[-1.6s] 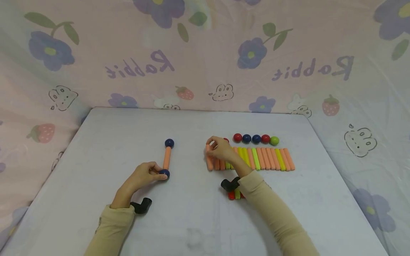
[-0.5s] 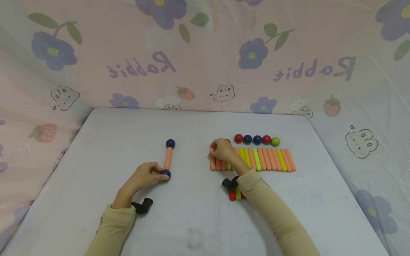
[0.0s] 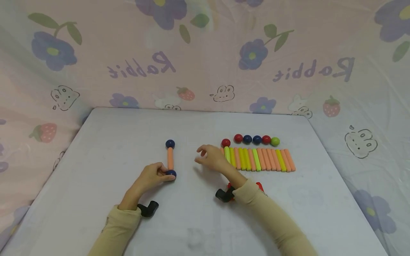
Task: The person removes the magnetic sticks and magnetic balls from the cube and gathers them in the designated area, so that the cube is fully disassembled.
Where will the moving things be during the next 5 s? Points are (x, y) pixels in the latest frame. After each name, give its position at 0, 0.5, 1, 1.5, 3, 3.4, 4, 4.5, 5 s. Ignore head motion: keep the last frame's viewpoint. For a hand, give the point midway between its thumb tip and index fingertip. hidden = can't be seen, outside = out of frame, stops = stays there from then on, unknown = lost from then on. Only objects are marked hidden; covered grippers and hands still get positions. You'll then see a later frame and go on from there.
peach magnetic stick: (170, 159) (176, 158) (177, 160) (177, 166) (176, 171) stops
dark blue magnetic ball: (171, 175) (175, 174) (185, 171) (191, 172) (193, 168) (199, 157) (211, 141) (218, 135) (219, 137)
dark blue magnetic ball: (170, 144) (175, 144) (171, 146) (163, 159) (158, 171) stops
left hand: (171, 178) (177, 178) (170, 169) (164, 163) (167, 173) stops
right hand: (197, 157) (177, 171) (182, 174) (189, 175) (191, 172) (195, 161) (210, 143) (217, 135) (218, 136)

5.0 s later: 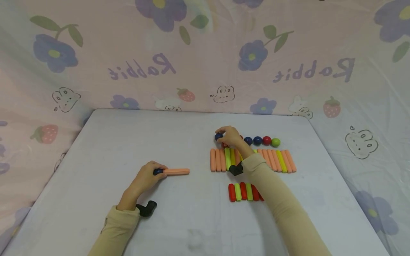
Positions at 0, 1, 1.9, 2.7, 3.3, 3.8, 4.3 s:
peach magnetic stick: (177, 171) (178, 172) (175, 172) (175, 170) (188, 171) (199, 163) (205, 160)
right hand: (219, 137) (204, 148) (171, 174) (171, 170) (182, 162) (196, 152) (203, 150)

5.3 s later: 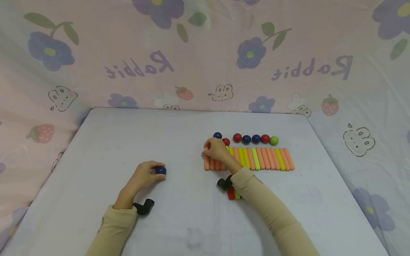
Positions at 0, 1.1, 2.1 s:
dark blue magnetic ball: (161, 171) (167, 164) (198, 139)
left hand: (165, 173) (172, 164) (202, 138)
right hand: (205, 151) (210, 162) (215, 165)

